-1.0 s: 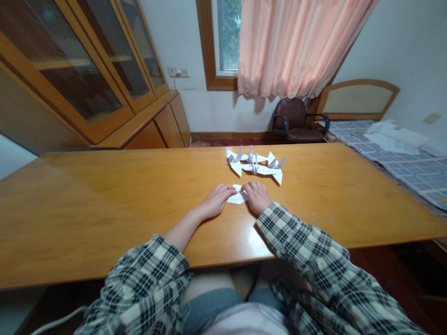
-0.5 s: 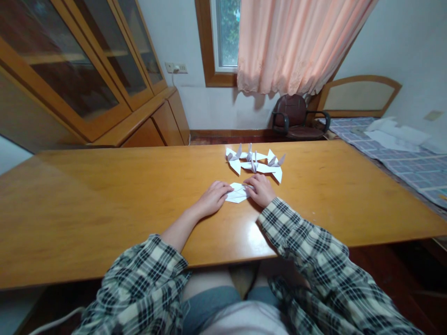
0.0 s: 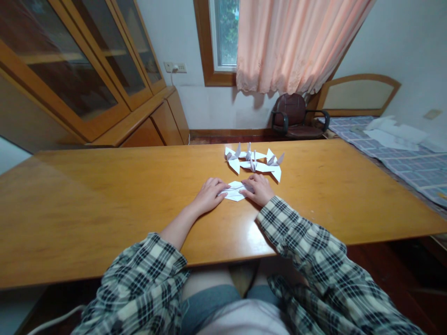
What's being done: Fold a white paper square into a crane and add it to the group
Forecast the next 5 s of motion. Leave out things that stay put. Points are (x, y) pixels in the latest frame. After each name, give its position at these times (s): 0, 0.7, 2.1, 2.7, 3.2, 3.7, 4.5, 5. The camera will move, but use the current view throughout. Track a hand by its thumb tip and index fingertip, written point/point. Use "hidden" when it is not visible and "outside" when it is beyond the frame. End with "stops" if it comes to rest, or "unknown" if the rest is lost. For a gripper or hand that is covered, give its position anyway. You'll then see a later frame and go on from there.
left hand: (226, 194)/(230, 188) (231, 198)/(229, 186) (232, 203)/(231, 196) (228, 197)/(230, 196) (233, 200)/(229, 197) (231, 194)/(228, 196) stops
right hand: (240, 191)/(242, 183) (238, 196)/(241, 185) (243, 195)/(234, 195) (242, 196)/(233, 195) (239, 200)/(238, 196) (239, 193)/(240, 195) (238, 193)/(242, 194) (238, 193)/(242, 191)

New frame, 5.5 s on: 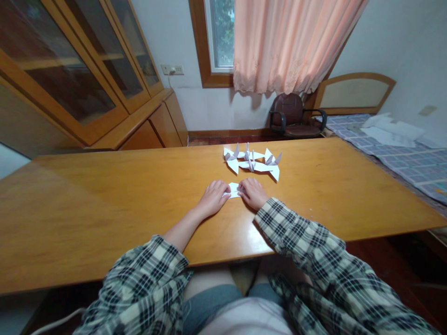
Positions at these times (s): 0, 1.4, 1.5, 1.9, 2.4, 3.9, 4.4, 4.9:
left hand: (229, 195)/(229, 193) (232, 193)/(228, 182) (233, 193)/(229, 182) (233, 193)/(231, 184) (232, 191)/(229, 183) (226, 195)/(230, 195) stops
right hand: (239, 193)/(239, 189) (234, 189)/(233, 183) (235, 188)/(233, 184) (235, 188)/(232, 183) (235, 187)/(233, 181) (237, 191)/(234, 192) stops

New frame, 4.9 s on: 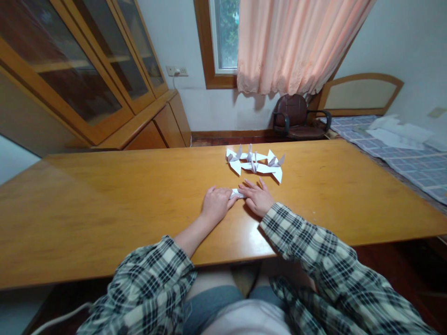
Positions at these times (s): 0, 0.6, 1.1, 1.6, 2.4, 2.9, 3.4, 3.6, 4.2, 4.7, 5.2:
white folded origami paper: (236, 194) (237, 194) (238, 193) (237, 193) (242, 180) (233, 181) (233, 183) (234, 183) (236, 178) (240, 173) (243, 173)
left hand: (237, 197)/(233, 195) (236, 195)/(238, 191) (235, 196)/(240, 189) (234, 196)/(235, 184) (241, 192)/(238, 193) (236, 184)/(237, 185) (237, 184)/(239, 185) (238, 185)/(241, 185) (235, 186)/(224, 176) (235, 188)/(233, 179) (236, 189)/(236, 184)
right hand: (248, 199)/(236, 190) (242, 200)/(238, 189) (247, 194)/(247, 186) (241, 196)/(248, 188) (254, 174)/(250, 165) (239, 183)/(237, 183) (240, 182)/(238, 183) (239, 183)/(238, 185) stops

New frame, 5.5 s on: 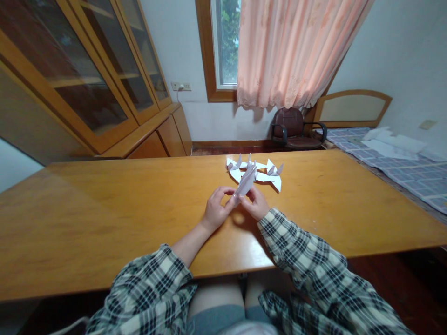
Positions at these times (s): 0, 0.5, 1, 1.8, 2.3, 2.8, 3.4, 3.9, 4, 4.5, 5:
white folded origami paper: (244, 184) (241, 185) (237, 188) (239, 187) (240, 186) (239, 190) (238, 190) (236, 188) (235, 188) (234, 191) (236, 199)

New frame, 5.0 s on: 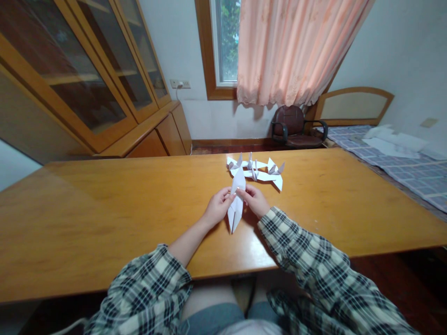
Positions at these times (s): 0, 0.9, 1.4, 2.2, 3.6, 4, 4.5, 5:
left hand: (238, 194)/(238, 192) (246, 208)/(245, 209) (243, 202)/(241, 201) (244, 201)/(240, 203) (235, 193)/(234, 200) (237, 196)/(235, 204) (241, 202)/(238, 211) (241, 199)/(238, 199)
right hand: (237, 190)/(238, 195) (247, 183)/(248, 196) (237, 193)/(241, 207) (239, 190)/(240, 201) (236, 194)/(237, 204) (240, 190)/(241, 200) (247, 182)/(251, 195) (250, 180)/(256, 184)

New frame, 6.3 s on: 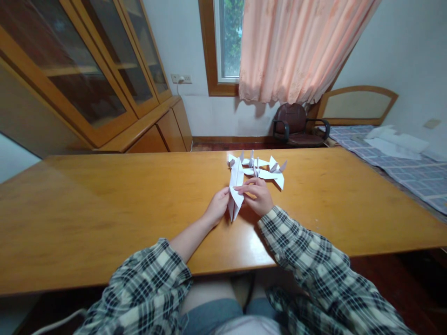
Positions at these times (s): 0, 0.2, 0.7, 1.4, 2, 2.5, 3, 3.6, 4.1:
white folded origami paper: (236, 189) (235, 189) (233, 188) (239, 189) (239, 191) (238, 191) (237, 191) (236, 197) (235, 198)
left hand: (237, 190)/(242, 188) (237, 190)/(240, 188) (233, 187)/(236, 187) (241, 195)/(242, 196) (243, 196)/(243, 202) (237, 190)/(239, 197) (236, 189)/(236, 198) (231, 184)/(241, 188) (232, 189)/(237, 190)
right hand: (241, 192)/(238, 193) (240, 194)/(236, 195) (242, 200)/(233, 197) (241, 186)/(241, 194) (240, 188)/(237, 190) (238, 189)/(235, 189) (237, 191)/(240, 195) (240, 196)/(236, 194) (236, 201)/(231, 197)

